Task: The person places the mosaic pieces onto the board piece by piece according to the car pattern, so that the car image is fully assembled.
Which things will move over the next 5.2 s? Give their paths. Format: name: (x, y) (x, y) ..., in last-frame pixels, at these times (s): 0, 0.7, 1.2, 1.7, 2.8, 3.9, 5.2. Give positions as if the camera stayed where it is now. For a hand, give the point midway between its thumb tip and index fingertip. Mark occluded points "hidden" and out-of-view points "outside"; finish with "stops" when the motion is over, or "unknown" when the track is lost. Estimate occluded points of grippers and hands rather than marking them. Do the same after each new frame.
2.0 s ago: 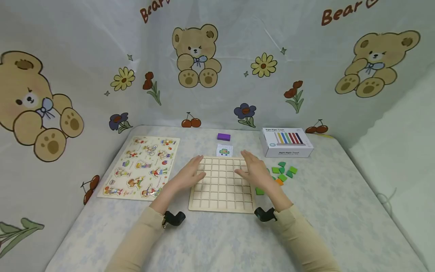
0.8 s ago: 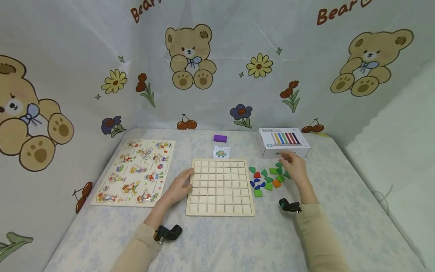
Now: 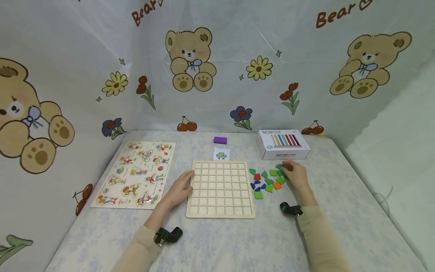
dark green quarter-circle tile: (279, 166) (279, 166) (279, 165) (278, 165) (278, 166) (258, 157) (216, 168)
right hand: (286, 165) (282, 165) (281, 165) (280, 163) (283, 164) (263, 156) (221, 167)

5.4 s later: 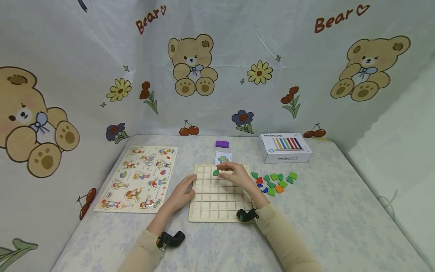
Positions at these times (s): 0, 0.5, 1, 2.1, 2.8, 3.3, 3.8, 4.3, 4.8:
dark green quarter-circle tile: (215, 173) (214, 176) (214, 180) stops
right hand: (220, 171) (218, 175) (218, 179) (218, 181) (225, 169) (266, 158) (299, 162) (301, 171) (301, 175)

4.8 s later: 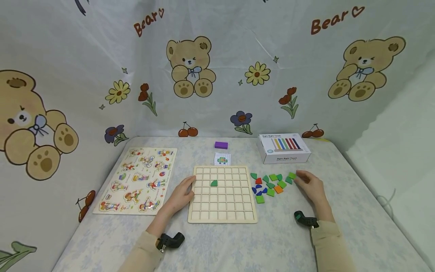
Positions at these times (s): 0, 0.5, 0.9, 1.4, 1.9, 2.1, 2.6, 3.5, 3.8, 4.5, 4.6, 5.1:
light green square tile: (292, 175) (292, 176) (292, 175) (294, 170) (284, 166) (276, 164) (253, 163) (225, 171) (221, 174) (221, 181) stops
right hand: (300, 175) (300, 176) (300, 176) (301, 170) (291, 165) (283, 164) (259, 163) (230, 170) (227, 174) (226, 181) stops

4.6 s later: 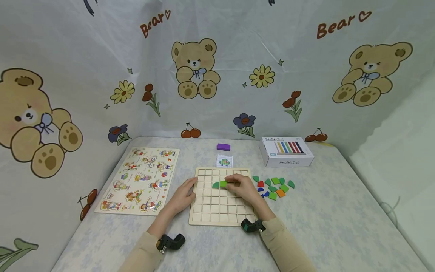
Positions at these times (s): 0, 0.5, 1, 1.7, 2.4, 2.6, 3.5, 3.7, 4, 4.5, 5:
right hand: (228, 184) (228, 185) (228, 185) (235, 172) (259, 171) (259, 175) stops

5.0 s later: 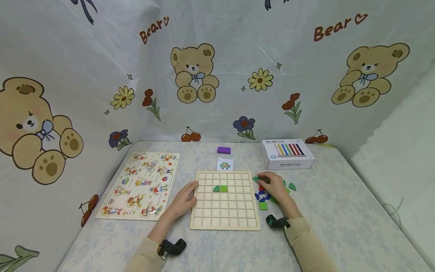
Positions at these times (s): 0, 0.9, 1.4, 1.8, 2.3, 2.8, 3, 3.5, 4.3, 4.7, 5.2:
dark green quarter-circle tile: (256, 179) (256, 179) (257, 174) (250, 172) (238, 177) (233, 181) (232, 183) (231, 187) stops
right hand: (261, 179) (258, 180) (259, 173) (252, 172) (240, 177) (234, 182) (233, 183) (231, 187) stops

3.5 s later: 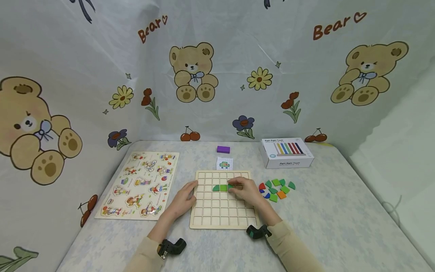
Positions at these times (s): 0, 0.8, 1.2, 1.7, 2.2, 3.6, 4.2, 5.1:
right hand: (231, 187) (231, 188) (230, 188) (230, 188) (230, 189) (274, 176) (272, 181) (271, 182)

